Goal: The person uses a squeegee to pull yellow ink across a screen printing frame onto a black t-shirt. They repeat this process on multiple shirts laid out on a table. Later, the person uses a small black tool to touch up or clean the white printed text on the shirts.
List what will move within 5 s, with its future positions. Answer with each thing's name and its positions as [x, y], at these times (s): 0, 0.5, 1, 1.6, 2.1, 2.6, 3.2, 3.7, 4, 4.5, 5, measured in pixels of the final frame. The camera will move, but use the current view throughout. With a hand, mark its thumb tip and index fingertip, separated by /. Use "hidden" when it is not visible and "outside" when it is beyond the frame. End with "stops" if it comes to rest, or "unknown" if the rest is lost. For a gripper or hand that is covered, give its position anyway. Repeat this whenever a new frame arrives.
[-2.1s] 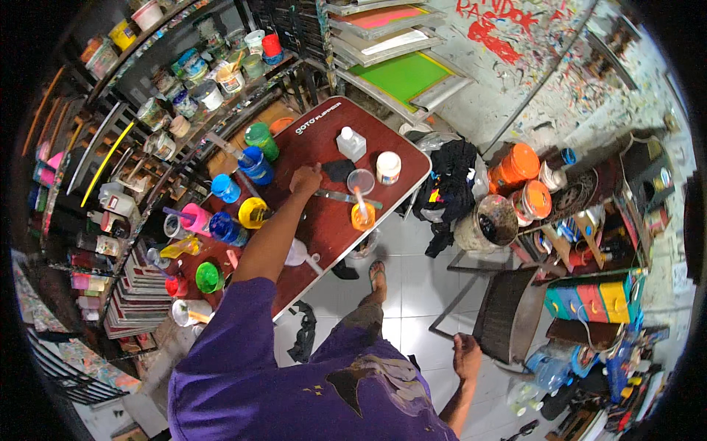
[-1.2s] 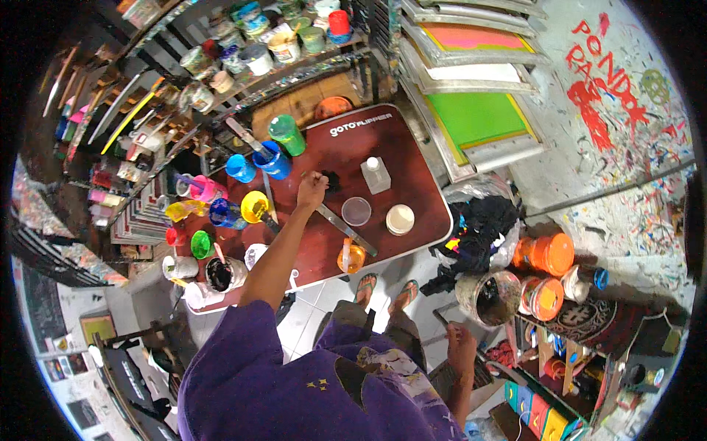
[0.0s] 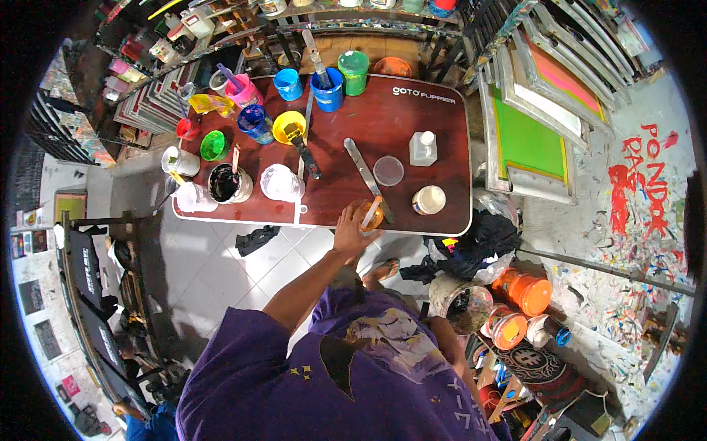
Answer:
small black cloth rag: [437, 257] [442, 274] [408, 224] [410, 233] [410, 235] [409, 238] [406, 235] [406, 232] [403, 231] [407, 238] [433, 287]
orange ink cup with stirring stick: [370, 215] [369, 220] [359, 239] [366, 242] [370, 242] [365, 240] [364, 243] [365, 243] [363, 243] [359, 239] [356, 200]
left hand: [381, 232]/[365, 200] [375, 226]/[378, 203] [367, 249]/[377, 223] [371, 253]/[383, 227] [372, 255]/[384, 227] [369, 247]/[386, 227] [370, 252]/[381, 230] [374, 250]/[392, 232] [375, 250]/[390, 232] [371, 244]/[378, 220] [374, 203]/[358, 180]
right hand: [421, 326]/[422, 322] [440, 267]/[438, 278] [407, 231]/[406, 217] [412, 228]/[407, 222] [409, 236]/[408, 226] [408, 239]/[403, 227] [406, 236]/[404, 224] [405, 236]/[402, 226] [405, 234]/[402, 223] [407, 244]/[405, 235] [427, 289]/[427, 281]

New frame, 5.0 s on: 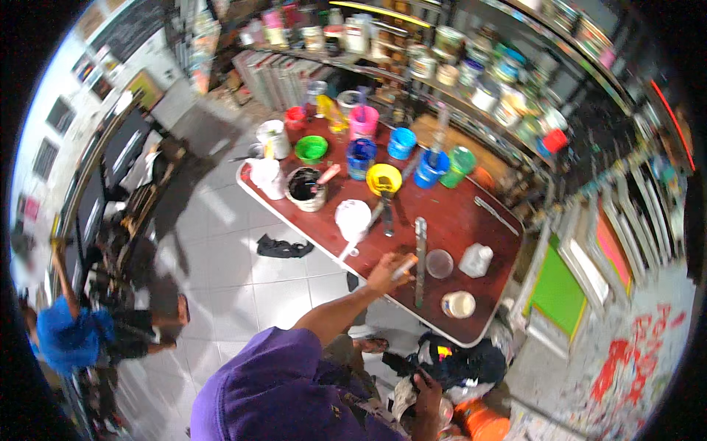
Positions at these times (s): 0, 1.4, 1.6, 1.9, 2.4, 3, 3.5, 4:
small black cloth rag: [420, 377] [160, 118] [157, 89] [162, 76] [164, 61] [155, 49] [134, 58] [119, 70]
left hand: [412, 282]/[410, 255] [146, 131]/[143, 126] [151, 96]/[145, 90] [162, 81]/[158, 76] [162, 62]/[162, 63] [153, 51]/[154, 52] [134, 59]/[134, 60] [119, 70]/[118, 71]
right hand: [414, 376]/[417, 370] [161, 118]/[163, 118] [157, 87]/[160, 87] [163, 76]/[164, 75] [165, 64]/[165, 66] [158, 43]/[156, 47] [135, 57]/[135, 60] [119, 68]/[119, 71]

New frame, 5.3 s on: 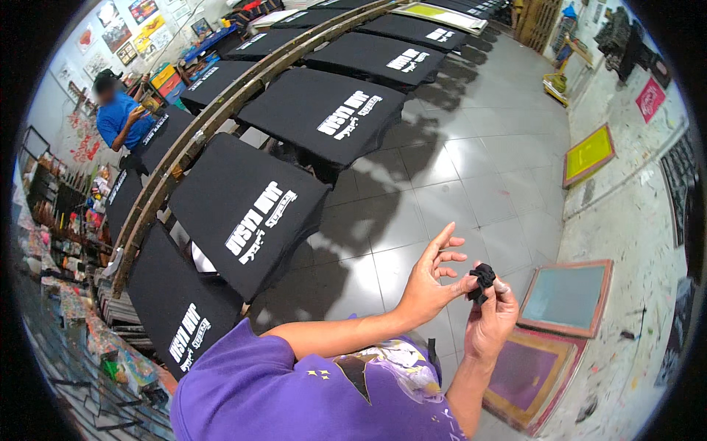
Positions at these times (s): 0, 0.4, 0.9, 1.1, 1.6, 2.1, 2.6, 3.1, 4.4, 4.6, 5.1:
small black cloth rag: [481, 281] [458, 159] [479, 94] [478, 87] [442, 50] [402, 42] [387, 47] [387, 58] [389, 60] [392, 58] [394, 57]
left hand: [475, 286]/[451, 225] [461, 168]/[429, 146] [440, 135]/[429, 138] [449, 114]/[441, 115] [445, 105]/[431, 113] [443, 111]/[434, 125] [470, 100]/[469, 117] [476, 98]/[476, 113] stops
right hand: [484, 287]/[486, 281] [466, 154]/[464, 154] [482, 89]/[480, 91] [482, 81]/[479, 84] [442, 47]/[441, 50] [403, 43]/[397, 43] [384, 45]/[380, 47] [391, 61]/[387, 62] [392, 65]/[389, 65] stops

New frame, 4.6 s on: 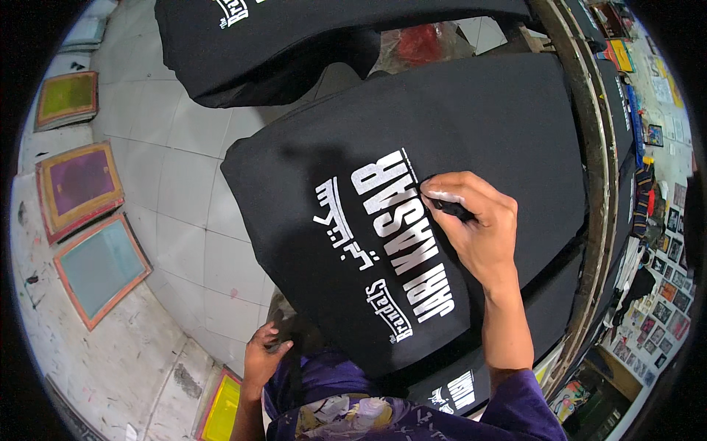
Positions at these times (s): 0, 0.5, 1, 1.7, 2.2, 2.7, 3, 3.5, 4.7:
small black cloth rag: [451, 208] [454, 220] [451, 215] [448, 206] [448, 201] [456, 231] stops
right hand: [430, 202]/[429, 186] [431, 216]/[433, 200] [432, 212]/[432, 195] [426, 204]/[427, 188] [426, 199]/[427, 182] [436, 223]/[436, 209] stops

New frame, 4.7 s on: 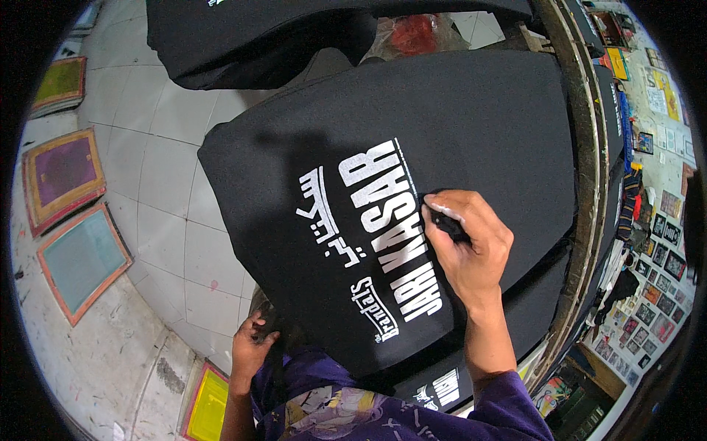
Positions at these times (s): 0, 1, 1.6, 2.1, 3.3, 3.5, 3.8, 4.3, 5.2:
small black cloth rag: [447, 224] [439, 199] [439, 194] [441, 199] [442, 208] [453, 220] [452, 215] [451, 215] [447, 210]
right hand: [426, 220]/[431, 201] [421, 199]/[426, 178] [420, 195]/[427, 170] [422, 199]/[429, 170] [422, 208]/[429, 169] [429, 216]/[440, 179] [428, 212]/[440, 178] [427, 211]/[439, 176] [424, 207]/[435, 171]

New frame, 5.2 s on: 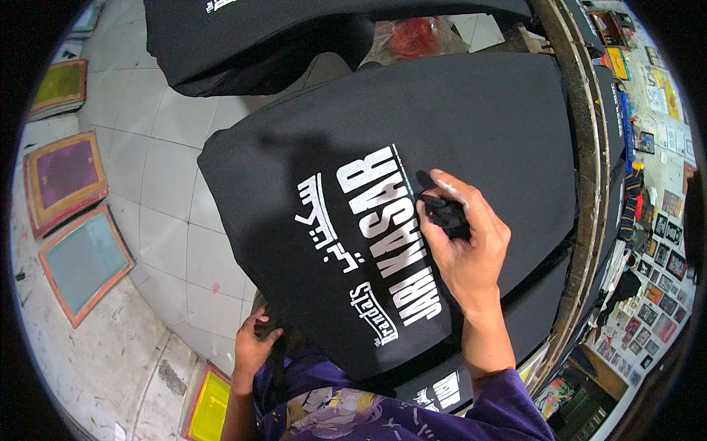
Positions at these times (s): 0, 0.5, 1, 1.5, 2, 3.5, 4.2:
small black cloth rag: [445, 215] [448, 209] [448, 206] [448, 202] [446, 196] [434, 178] [457, 273]
left hand: [279, 335]/[263, 314] [279, 334]/[264, 317] [280, 334]/[265, 314] [280, 334]/[264, 315] [280, 333]/[265, 316] [279, 332]/[264, 314] [263, 332]/[257, 320]
right hand: [422, 212]/[433, 176] [425, 206]/[435, 170] [423, 202]/[434, 165] [422, 198]/[433, 163] [420, 194]/[430, 157] [416, 176]/[422, 134] [433, 267]/[460, 229]

